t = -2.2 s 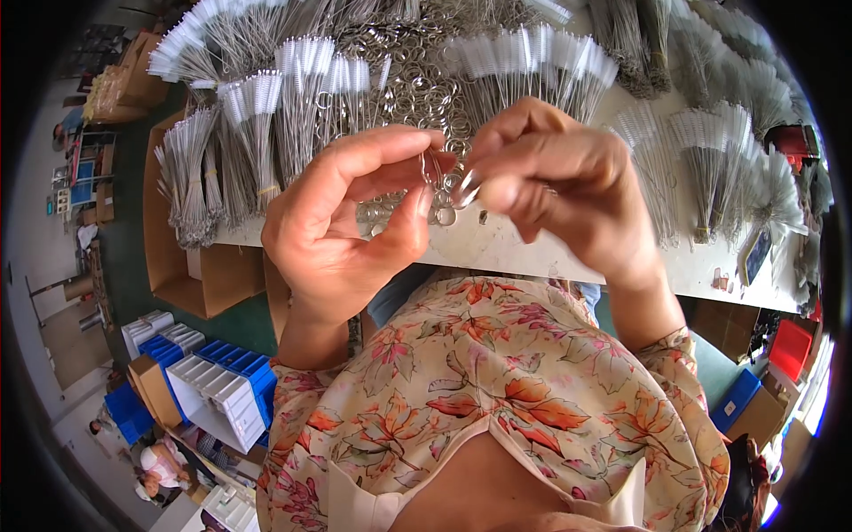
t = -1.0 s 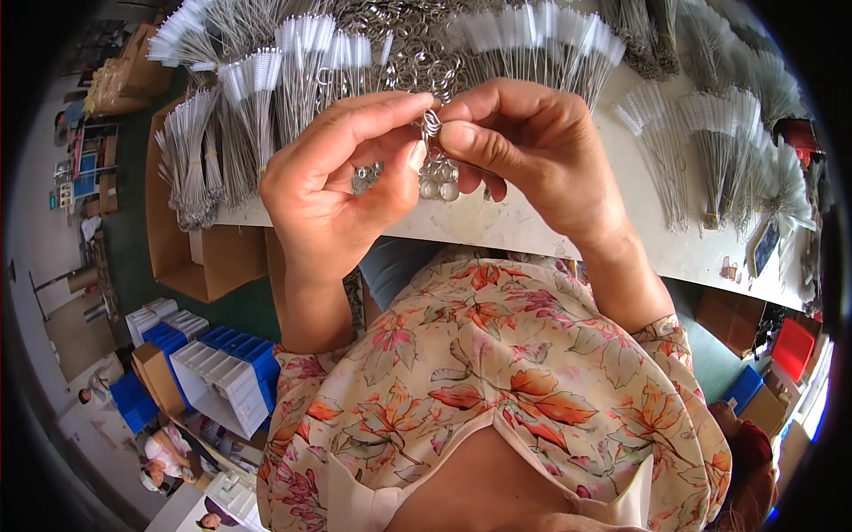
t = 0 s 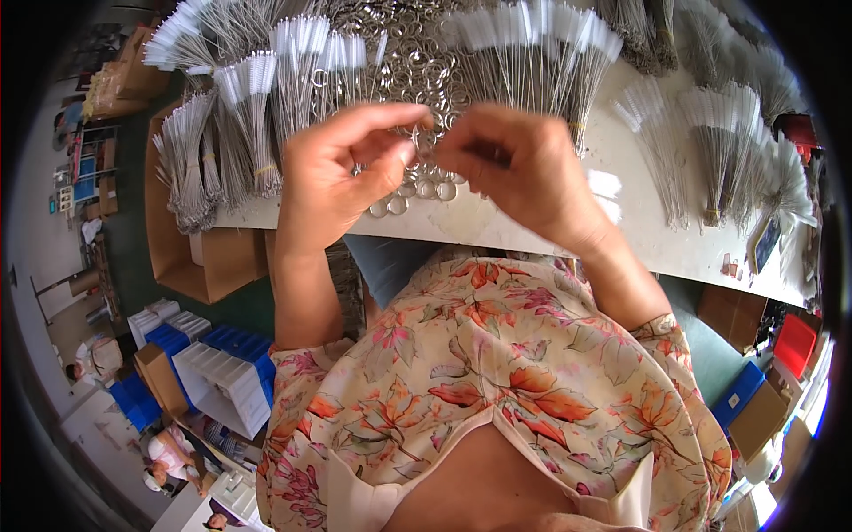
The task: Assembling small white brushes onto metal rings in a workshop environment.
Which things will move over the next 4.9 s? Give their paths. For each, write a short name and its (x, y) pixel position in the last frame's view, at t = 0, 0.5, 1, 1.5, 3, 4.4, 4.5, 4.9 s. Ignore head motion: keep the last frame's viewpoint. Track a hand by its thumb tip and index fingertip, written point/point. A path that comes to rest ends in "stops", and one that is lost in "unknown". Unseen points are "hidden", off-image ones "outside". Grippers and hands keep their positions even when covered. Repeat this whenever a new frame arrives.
metal split ring: (417, 138) (434, 217) (434, 217) (434, 217) (434, 217) hidden hidden hidden
set of white wire brushes: (513, 173) (534, 199) stops
bunch of white wire brushes: hidden hidden hidden (685, 122) (785, 196) (613, 46) (599, 38) (569, 130)
few white wire brushes: hidden hidden hidden hidden (161, 111) (496, 45) (498, 46) hidden
left hand: (399, 144)/(406, 112) (365, 94)/(353, 100) (220, 129)/(215, 145) (213, 149)/(210, 157) (171, 129)/(174, 127) (498, 100)/(490, 91) (510, 107)/(497, 91) (545, 108)/(566, 94)
right hand: (455, 164)/(457, 162) (512, 130)/(506, 126) (560, 43)/(561, 40) (677, 137)/(679, 131) (787, 188)/(783, 189) (572, 60)/(534, 47) (569, 54)/(529, 39) (582, 79)/(562, 59)

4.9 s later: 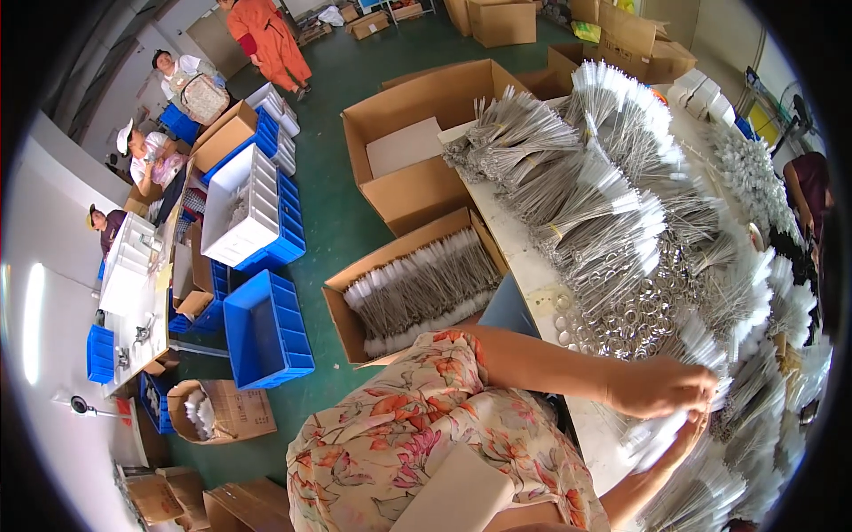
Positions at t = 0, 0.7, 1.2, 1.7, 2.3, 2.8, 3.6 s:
metal split ring: hidden hidden hidden (597, 389) (644, 392) (661, 387) (670, 377)
set of white wire brushes: (621, 433) (621, 433) (621, 433) (619, 426) (634, 422) (652, 415) (661, 404)
bunch of white wire brushes: (676, 419) (663, 426) hidden hidden (623, 424) (668, 395) (668, 391)
left hand: (701, 404)/(701, 406) (650, 451)/(670, 427) (591, 393)/(596, 367) (595, 392)/(589, 383) (633, 392)/(646, 393) (647, 381)/(676, 369) (670, 370)/(672, 361)
right hand: (698, 406)/(700, 388) (665, 429)/(660, 424) (642, 489)/(639, 483) (632, 451)/(631, 449) (616, 422)/(616, 418) (670, 404)/(661, 395) (670, 402)/(668, 389)

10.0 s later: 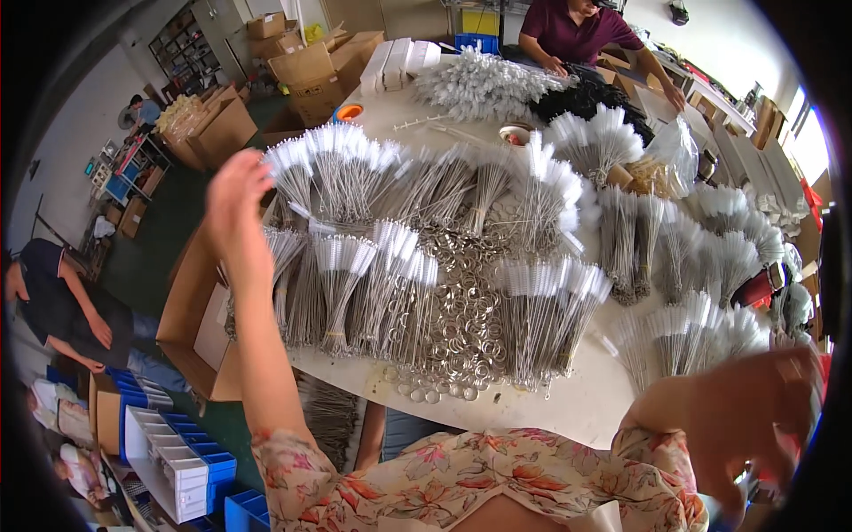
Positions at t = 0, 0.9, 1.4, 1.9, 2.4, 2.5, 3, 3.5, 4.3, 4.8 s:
set of white wire brushes: hidden (514, 159) (610, 191) (619, 200) (667, 227) (667, 229) (573, 236) (525, 349) (507, 412) (514, 420)
few white wire brushes: hidden (414, 163) (399, 139) (404, 197) (375, 293) (373, 301) (500, 241) (501, 406) hidden hidden
left hand: (244, 185)/(237, 167) (408, 192)/(402, 189) (402, 161)/(397, 167) (407, 212)/(417, 211) (356, 314)/(373, 315) (358, 318)/(375, 319) (519, 302)/(525, 282) (509, 378)/(517, 359) (500, 423)/(505, 391) (497, 423)/(509, 407)
right hand: (755, 446)/(769, 399) (525, 167)/(528, 170) (611, 209)/(611, 209) (614, 207)/(614, 211) (664, 230)/(671, 231) (666, 230)/(673, 231) (557, 266)/(542, 261) (547, 318)/(534, 320) (512, 412)/(506, 421) (515, 418)/(511, 424)

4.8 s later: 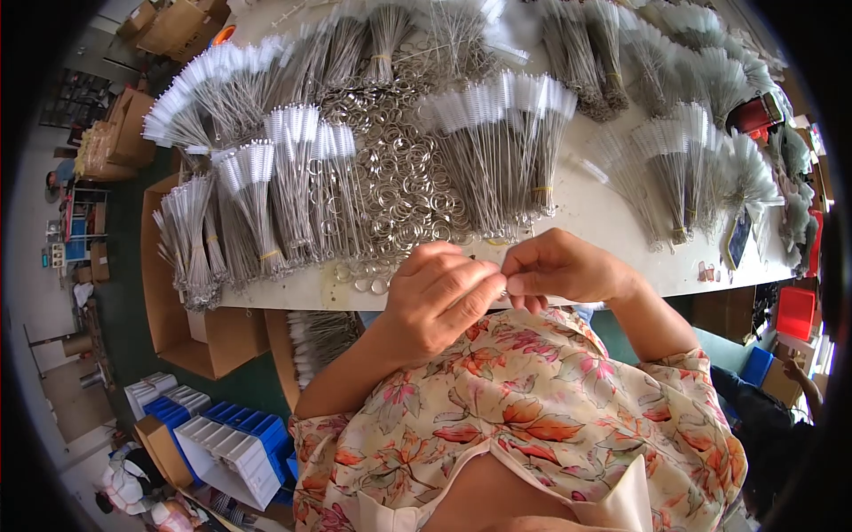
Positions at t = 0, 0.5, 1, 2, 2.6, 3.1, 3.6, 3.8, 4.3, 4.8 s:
set of white wire brushes: (509, 286) (586, 247) (449, 188) (479, 235) (425, 233) (512, 250) (502, 257) stops
metal split ring: hidden (371, 161) (387, 181) (401, 230) (401, 239) (423, 265) (433, 287) stops
bunch of white wire brushes: hidden hidden hidden hidden hidden hidden hidden hidden (642, 120) (628, 162)
left hand: (486, 292)/(495, 269) (370, 162)/(368, 153) (377, 164)/(385, 174) (401, 243)/(392, 204) (395, 244)/(392, 211) (349, 198)/(350, 191) (336, 184)/(330, 189) (330, 181)/(324, 184) (219, 234)/(214, 239) (211, 230)/(207, 236)
right hand: (509, 283)/(506, 291) (541, 240)/(541, 238) (439, 188)/(436, 182) (442, 246)/(438, 235) (425, 235)/(422, 229) (453, 273)/(444, 267) (514, 139)/(519, 130) (510, 131)/(515, 119) (636, 121)/(633, 110) (627, 168)/(634, 172)

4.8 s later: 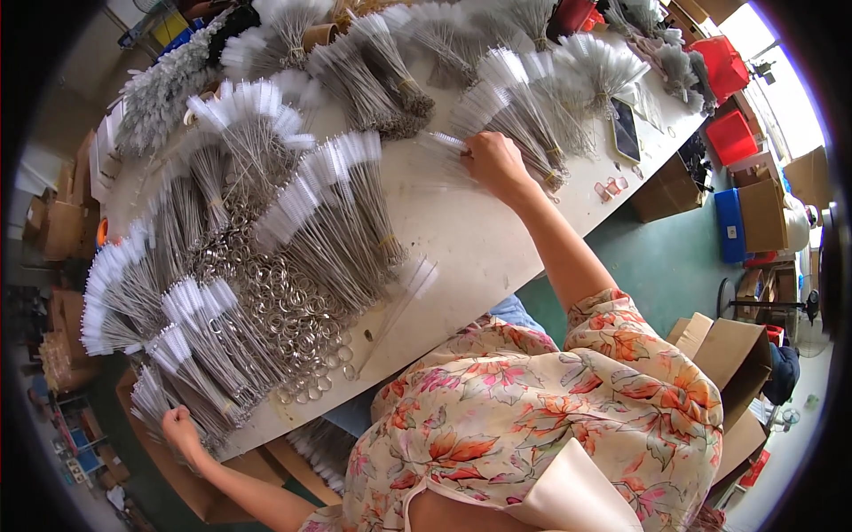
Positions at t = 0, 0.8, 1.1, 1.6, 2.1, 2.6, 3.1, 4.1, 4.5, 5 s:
set of white wire brushes: (397, 310) (397, 310) (397, 310) (397, 310) (397, 310) (397, 310) (397, 310) (314, 378) (283, 384) (278, 373)
metal split ring: (350, 371) (350, 371) (350, 371) (350, 371) (350, 371) (350, 371) (350, 371) (292, 398) (247, 395) (235, 386)
bunch of white wire brushes: (463, 149) (584, 79) (581, 84) (556, 27) (273, 365) (299, 346) (439, 296) (326, 386) (256, 381) (250, 374)
few white wire brushes: hidden (137, 383) (155, 364) (167, 329) hidden hidden hidden hidden hidden hidden
left hand: (181, 407)/(180, 413) (158, 399)/(161, 385) (172, 378)/(181, 364) (223, 341)/(232, 324) (266, 317)/(251, 312) (300, 404)/(150, 317) (379, 372)/(350, 355) (290, 395)/(280, 376) (254, 395)/(222, 377) (232, 379)/(219, 368)
right hand: (465, 155)/(474, 153) (581, 86)/(585, 84) (580, 98)/(584, 94) (545, 25)/(534, 35) (297, 241)/(283, 237) (303, 345)/(300, 343) (410, 329)/(407, 327) (329, 386)/(329, 387) (263, 386)/(260, 376) (256, 373)/(259, 363)

